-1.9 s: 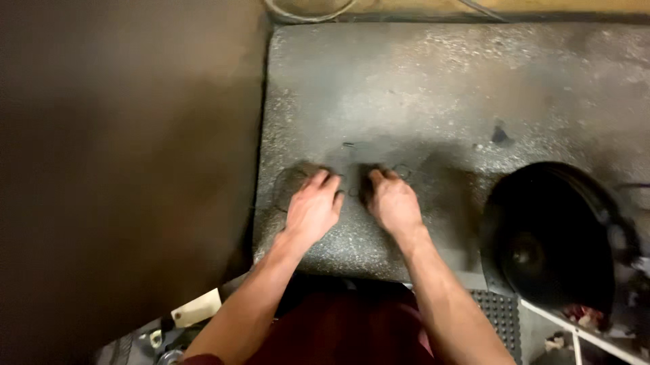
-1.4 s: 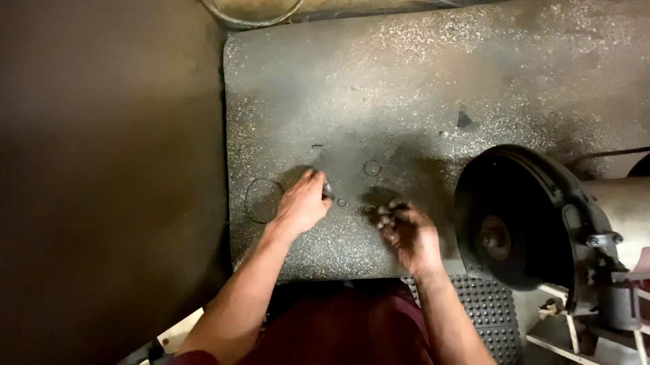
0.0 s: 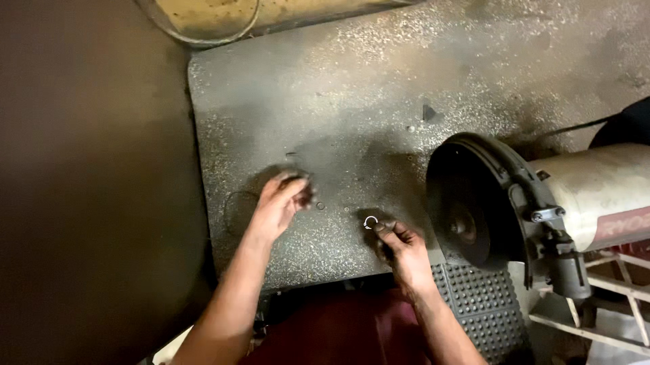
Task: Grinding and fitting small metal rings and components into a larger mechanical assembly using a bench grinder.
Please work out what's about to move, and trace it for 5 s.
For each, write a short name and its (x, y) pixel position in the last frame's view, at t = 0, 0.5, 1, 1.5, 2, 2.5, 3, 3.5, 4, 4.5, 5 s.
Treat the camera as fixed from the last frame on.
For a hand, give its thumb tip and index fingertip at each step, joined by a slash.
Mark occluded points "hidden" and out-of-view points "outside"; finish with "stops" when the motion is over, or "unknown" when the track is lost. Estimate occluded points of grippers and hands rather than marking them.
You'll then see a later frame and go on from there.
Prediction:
thin metal retaining ring: (371, 223) (374, 235) (379, 240) (372, 240) (383, 246) (383, 249) (381, 252) (351, 261) outside outside outside
small metal washer: (320, 206) hidden hidden hidden hidden hidden hidden hidden hidden hidden outside
small gray metal fitting: (307, 192) (336, 210) (324, 207) (313, 204) (334, 212) hidden hidden hidden hidden outside outside
handful of small shiny metal parts: (384, 246) (388, 258) (393, 263) (388, 258) (392, 262) (392, 265) (391, 267) (373, 272) outside outside outside
left hand: (302, 182)/(307, 176) (340, 214)/(338, 202) (333, 217)/(342, 207) (318, 209)/(313, 202) (339, 213)/(338, 213) (339, 210)/(345, 208) (352, 225)/(350, 213) (340, 269)/(337, 255) outside outside outside
right hand: (378, 228)/(376, 234) (382, 239)/(380, 245) (386, 243)/(384, 248) (379, 242)/(379, 244) (388, 249)/(385, 242) (389, 252)/(392, 249) (387, 251)/(388, 246) (360, 260)/(368, 261) outside outside outside

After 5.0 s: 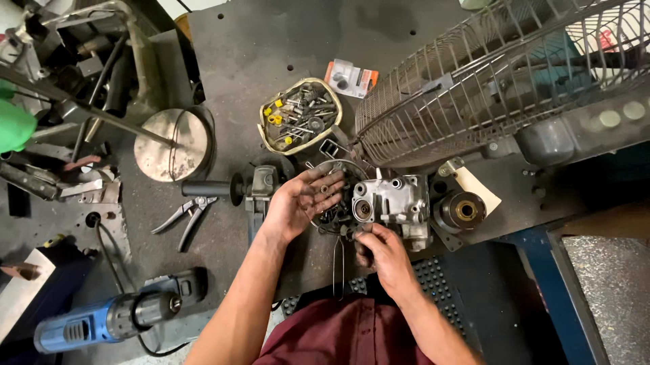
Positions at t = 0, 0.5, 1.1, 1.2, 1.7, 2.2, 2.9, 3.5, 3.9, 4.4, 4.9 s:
thin metal retaining ring: (356, 232) (356, 231) (348, 231) (347, 230) (354, 242) (362, 259) (611, 324) outside stops
handful of small shiny metal parts: (365, 252) (364, 255) (355, 253) (354, 253) (324, 212) (324, 212) hidden hidden hidden hidden hidden
left hand: (313, 199)/(333, 168) (324, 180)/(335, 159) (325, 204)/(356, 183) (323, 205)/(351, 185) (302, 242)/(312, 224) (353, 267)/(375, 227) (627, 327)/(626, 324) outside outside outside outside
right hand: (356, 236)/(359, 240) (353, 237)/(357, 241) (355, 234)/(351, 237) (351, 236)/(352, 236) (331, 195)/(341, 203) (380, 271)/(385, 269) outside outside outside outside outside

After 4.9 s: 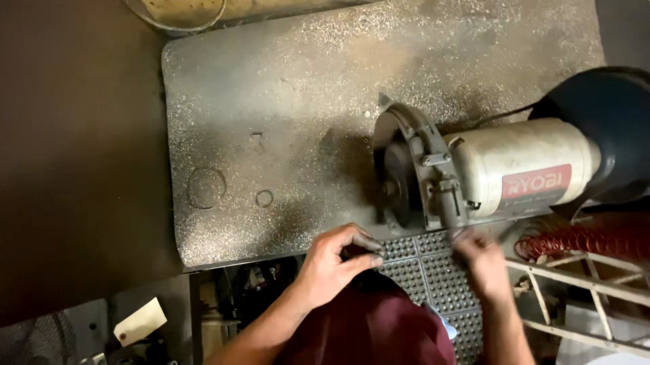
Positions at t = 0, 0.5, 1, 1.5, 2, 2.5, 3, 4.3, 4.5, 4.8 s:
small metal circlip: (381, 253) (414, 260) (415, 241) stops
left hand: (382, 261)/(375, 250) (414, 267)/(406, 259) (412, 241)/(412, 242) (411, 238)/(411, 238) (408, 237)/(406, 238) (410, 238)/(408, 239) (413, 252)/(410, 247) (409, 239)/(409, 238) (411, 238)/(410, 239) (416, 245)/(417, 242)
right hand: (452, 239)/(453, 241) (419, 262)/(425, 272) (421, 241)/(427, 254) (423, 238)/(429, 250) (420, 236)/(427, 252) (421, 238)/(428, 254) (425, 247)/(428, 256) (420, 238)/(425, 247) (421, 238)/(425, 248) (427, 245)/(432, 255)

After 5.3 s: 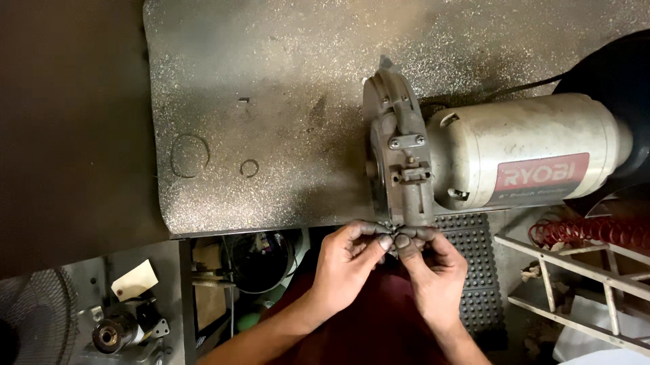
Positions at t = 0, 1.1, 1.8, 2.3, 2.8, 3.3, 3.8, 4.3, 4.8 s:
left hand: (388, 242)/(386, 237) (386, 230)/(387, 225) (390, 230)/(392, 230) (389, 241)/(386, 246) (387, 238)/(389, 239) (388, 229)/(388, 228) stops
right hand: (401, 239)/(402, 238) (402, 226)/(408, 243) (406, 231)/(408, 239) (403, 243)/(407, 246) (402, 243)/(403, 240) (402, 239)/(396, 238) (403, 236)/(396, 243) (403, 234)/(401, 255) (400, 236)/(394, 252)

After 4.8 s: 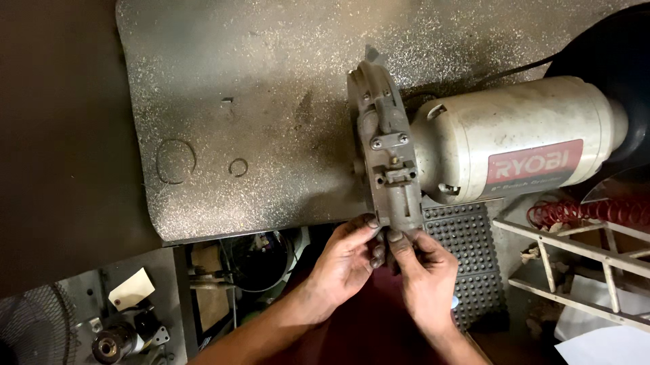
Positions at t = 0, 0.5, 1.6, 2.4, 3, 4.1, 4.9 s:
left hand: (378, 226)/(380, 223) (378, 224)/(380, 220) (380, 238)/(381, 238) (379, 223)/(380, 220) (380, 231)/(377, 231) stops
right hand: (394, 234)/(389, 249) (396, 230)/(397, 255) (394, 236)/(395, 242) (390, 222)/(397, 235) (391, 225)/(396, 240) stops

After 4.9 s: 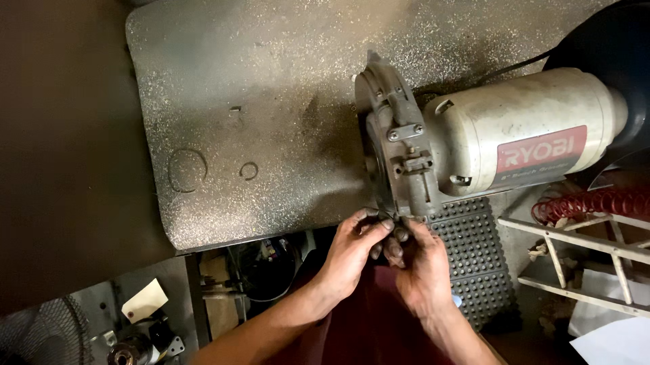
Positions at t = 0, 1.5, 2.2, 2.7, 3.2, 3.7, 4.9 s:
small metal circlip: (395, 219) (391, 217) (390, 217) (400, 232) (392, 266) (381, 258) (391, 220)
left hand: (392, 224)/(391, 223) (387, 223)/(388, 223) (386, 222)/(386, 218) (393, 241)/(392, 232) (384, 270)/(391, 253) (372, 265)/(381, 247) (385, 224)/(384, 227)
right hand: (405, 219)/(407, 234) (397, 223)/(403, 234) (397, 224)/(402, 231) (409, 242)/(405, 241) (394, 267)/(395, 267) (386, 265)/(389, 261) (399, 227)/(402, 232)

